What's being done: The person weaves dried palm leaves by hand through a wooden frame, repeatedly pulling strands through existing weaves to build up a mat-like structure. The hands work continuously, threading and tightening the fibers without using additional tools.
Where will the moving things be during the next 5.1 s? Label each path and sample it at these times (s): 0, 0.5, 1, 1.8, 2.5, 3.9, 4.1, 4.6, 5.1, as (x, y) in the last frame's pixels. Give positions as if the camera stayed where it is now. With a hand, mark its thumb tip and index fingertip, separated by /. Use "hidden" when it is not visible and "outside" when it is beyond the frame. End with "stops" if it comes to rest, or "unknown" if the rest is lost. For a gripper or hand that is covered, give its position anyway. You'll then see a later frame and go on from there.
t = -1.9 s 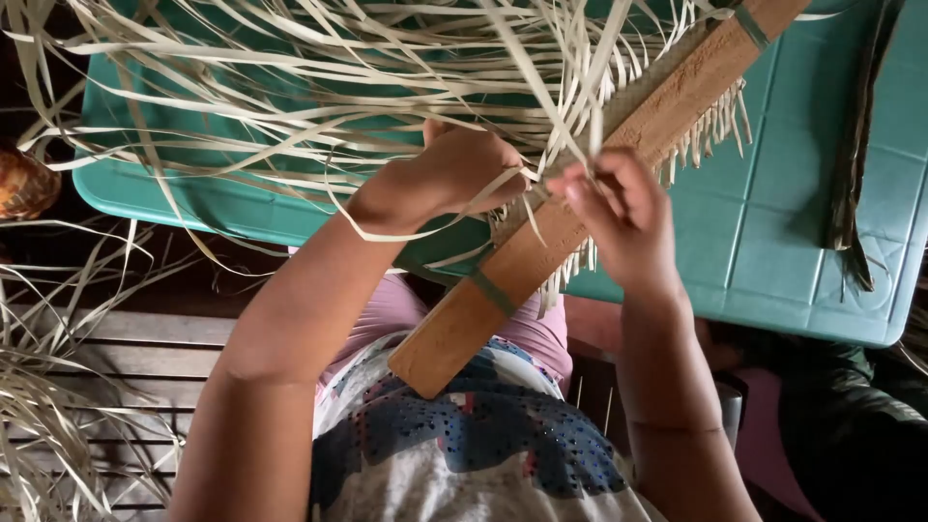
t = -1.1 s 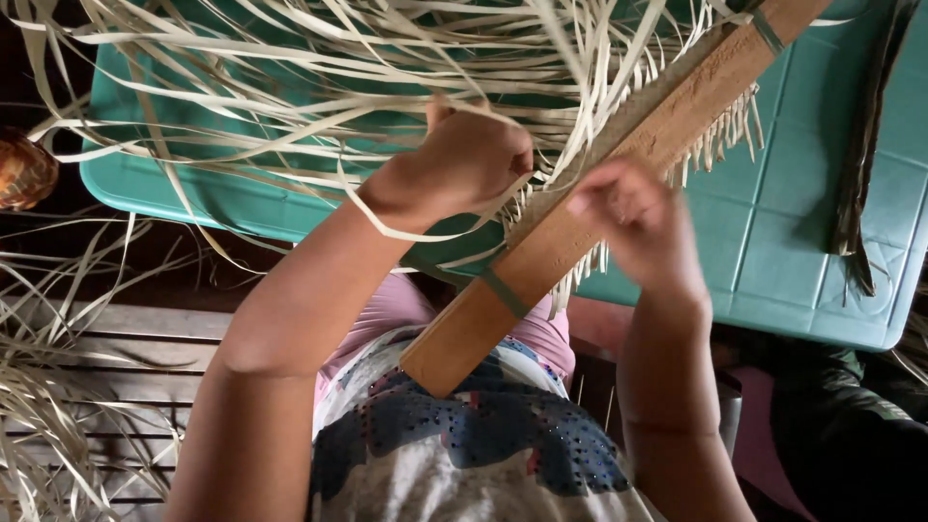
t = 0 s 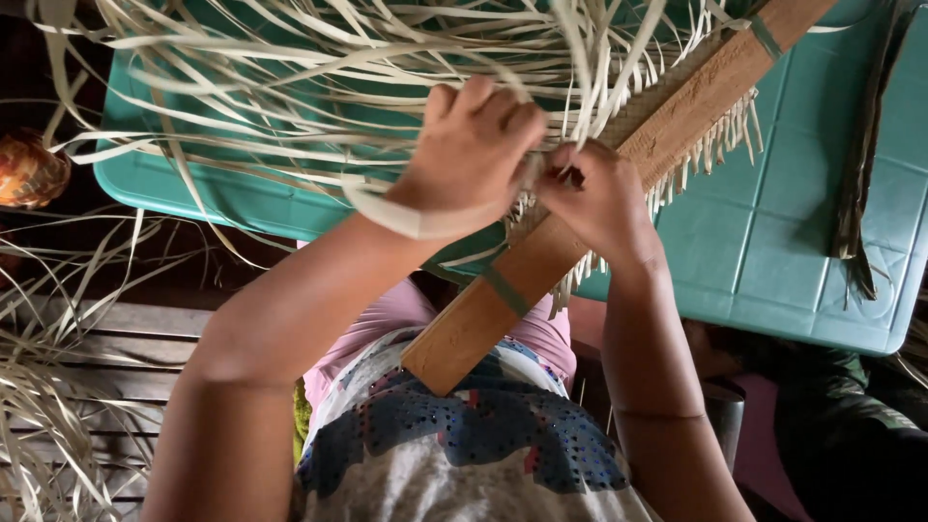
dried palm leaf strips: (508, 70) (508, 89) (511, 89) (508, 86) (544, 91) (559, 93) (519, 85) (512, 88) (508, 85)
left hand: (530, 159)/(527, 137) (480, 77)/(489, 64) (522, 182)/(508, 191) (556, 184)/(530, 189) outside outside/(570, 38) outside (419, 4)/(438, 10) outside
right hand: (534, 182)/(545, 178) (552, 191)/(552, 187) (569, 253)/(572, 197) (598, 221)/(588, 198) (721, 226)/(734, 225) (604, 162)/(586, 155) (770, 93)/(803, 29) (790, 187)/(745, 221) (563, 222)/(565, 170)

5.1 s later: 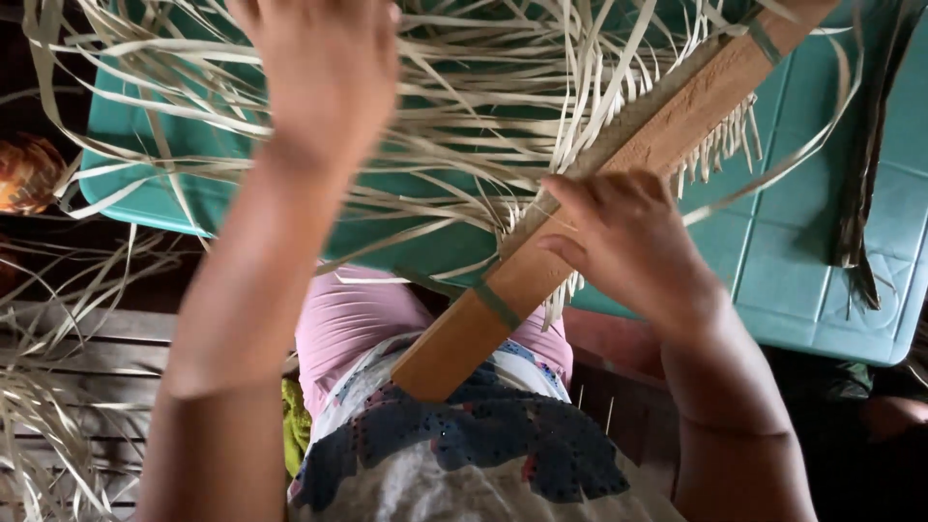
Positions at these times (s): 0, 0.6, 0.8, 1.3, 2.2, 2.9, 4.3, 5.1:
left hand: (381, 5)/outside (514, 196)/(499, 207) (524, 198)/(499, 207) (517, 197)/(515, 211) (524, 202)/(501, 217) (522, 204)/(502, 218) (513, 197)/(526, 144) (525, 150)/(516, 145)
right hand: (551, 237)/(551, 185) (566, 300)/(559, 292) (587, 314)/(590, 310) (524, 235)/(525, 221) (526, 202)/(544, 211) (542, 201)/(543, 188) (553, 179)/(562, 193) (524, 216)/(526, 211)

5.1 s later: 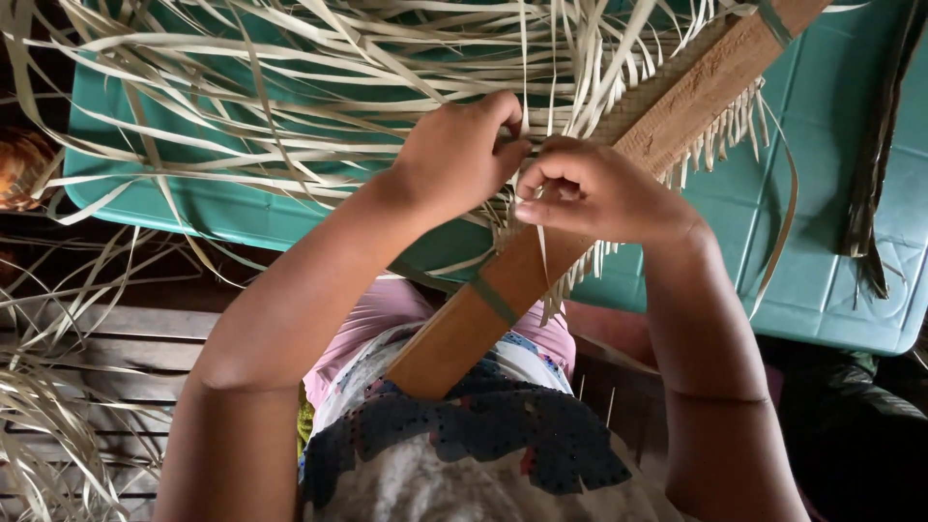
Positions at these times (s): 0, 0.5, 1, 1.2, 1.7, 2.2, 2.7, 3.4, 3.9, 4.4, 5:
dried palm leaf strips: (490, 78) (497, 85) (503, 78) (506, 78) (497, 84) (502, 88) (498, 91) (494, 91) (483, 89) stops
left hand: (523, 141)/(512, 136) (512, 200)/(524, 174) (540, 169)/(529, 178) (538, 296)/(613, 156) (506, 199)/(500, 179) (509, 190)/(502, 197) (519, 194)/(498, 197) (505, 184)/(495, 190) (523, 189)/(515, 198) stops
right hand: (521, 211)/(524, 206) (546, 190)/(537, 195) (553, 178)/(550, 177) (546, 188)/(539, 187) (522, 177)/(530, 170) (530, 173)/(543, 163) (530, 208)/(535, 204) (552, 206)/(547, 184) (557, 225)/(566, 226) (541, 191)/(554, 195) (558, 135)/(560, 141)

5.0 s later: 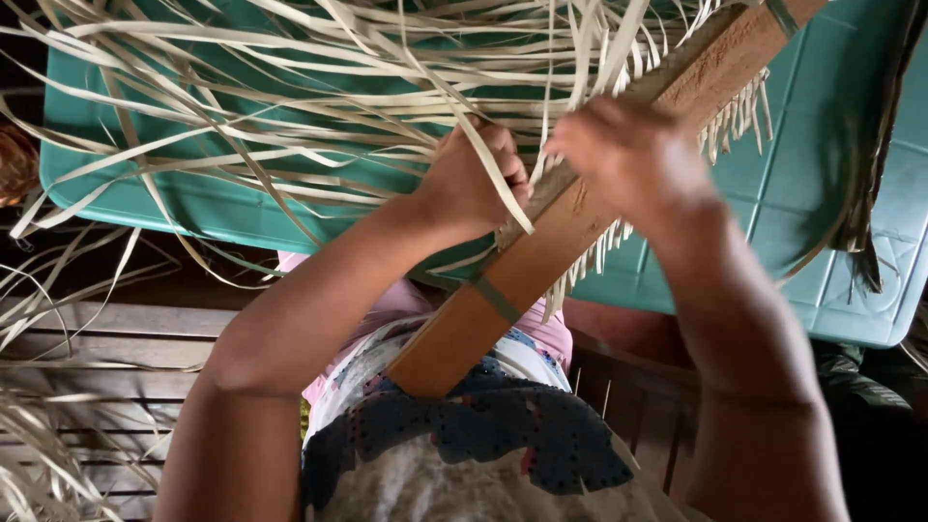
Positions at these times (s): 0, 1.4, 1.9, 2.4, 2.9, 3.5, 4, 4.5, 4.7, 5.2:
dried palm leaf strips: (481, 84) (487, 85) (489, 80) (496, 79) (486, 82) (497, 80) (501, 82) (474, 58) (464, 55) (412, 58)
left hand: (521, 188)/(512, 194) (529, 181)/(520, 185) (530, 186)/(521, 183) (522, 183)/(510, 188) (531, 188)/(519, 184) (528, 187)/(510, 200) (536, 189)/(513, 191) (541, 184)/(530, 159) (545, 179)/(538, 156) (526, 163)/(502, 171)
right hand: (558, 129)/(561, 135) (585, 215)/(599, 207) (569, 172)/(561, 166) (599, 148)/(587, 154) (564, 164)/(579, 181) (551, 172)/(578, 177) (535, 189)/(575, 191) (523, 147)/(503, 141) (507, 133)/(481, 121) (500, 95)/(441, 61)

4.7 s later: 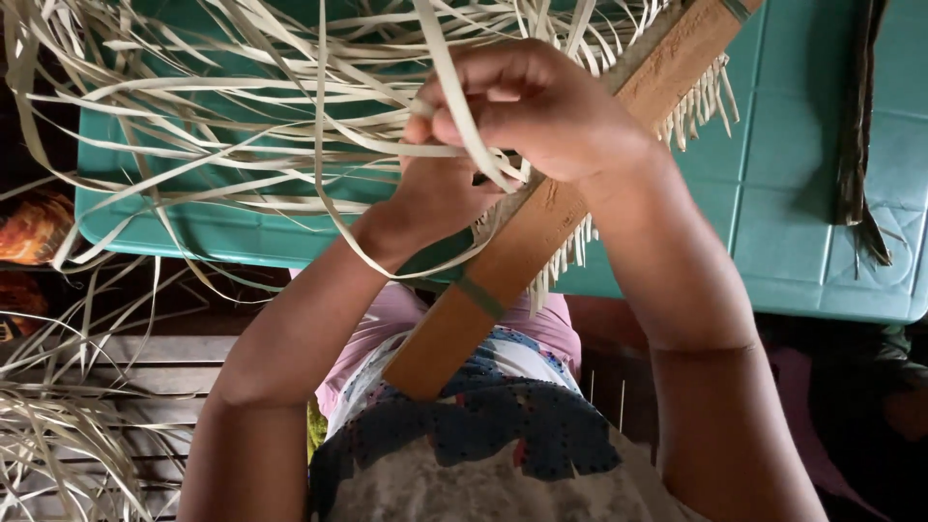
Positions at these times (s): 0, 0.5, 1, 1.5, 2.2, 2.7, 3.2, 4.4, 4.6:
dried palm leaf strips: (413, 73) (362, 79) (477, 68) (470, 78) (468, 83) stops
left hand: (516, 179)/(508, 159) (499, 167)/(476, 176) (507, 153)/(507, 153) (495, 185)/(483, 190) (491, 180)/(491, 193) (495, 186)/(490, 190) (500, 183)/(489, 192) (502, 180)/(497, 189) (494, 172)/(482, 197)
right hand: (436, 131)/(416, 123) (398, 93)/(347, 71) (233, 211)/(207, 220) (509, 232)/(495, 199) (705, 186)/(739, 209) (557, 218)/(539, 198) (576, 195)/(565, 184) (518, 158)/(517, 169) (513, 153)/(515, 155)

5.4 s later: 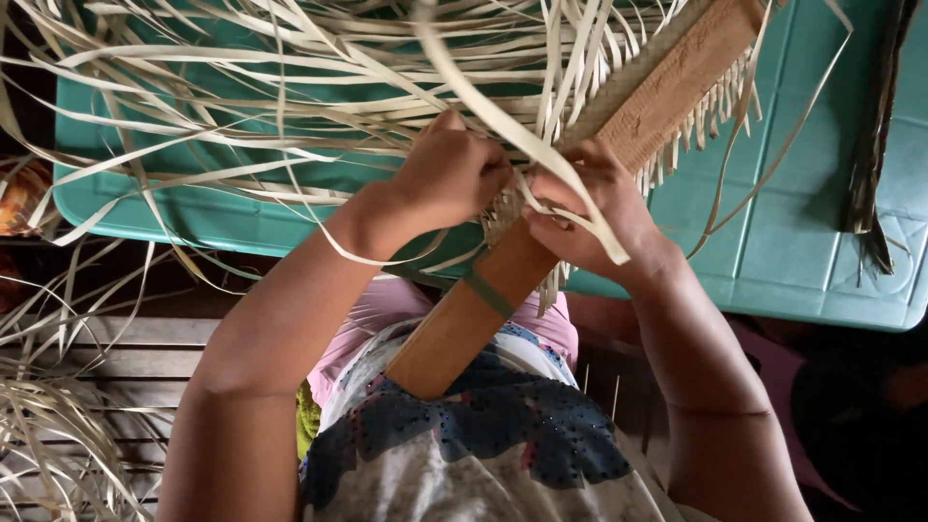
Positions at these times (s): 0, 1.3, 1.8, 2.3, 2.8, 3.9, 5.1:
right hand: (526, 207)/(541, 206) (538, 192)/(566, 185) (543, 185)/(554, 172) (541, 158)/(551, 149) (549, 157)/(571, 165) (664, 35)/(545, 36) (687, 208)/(769, 244)

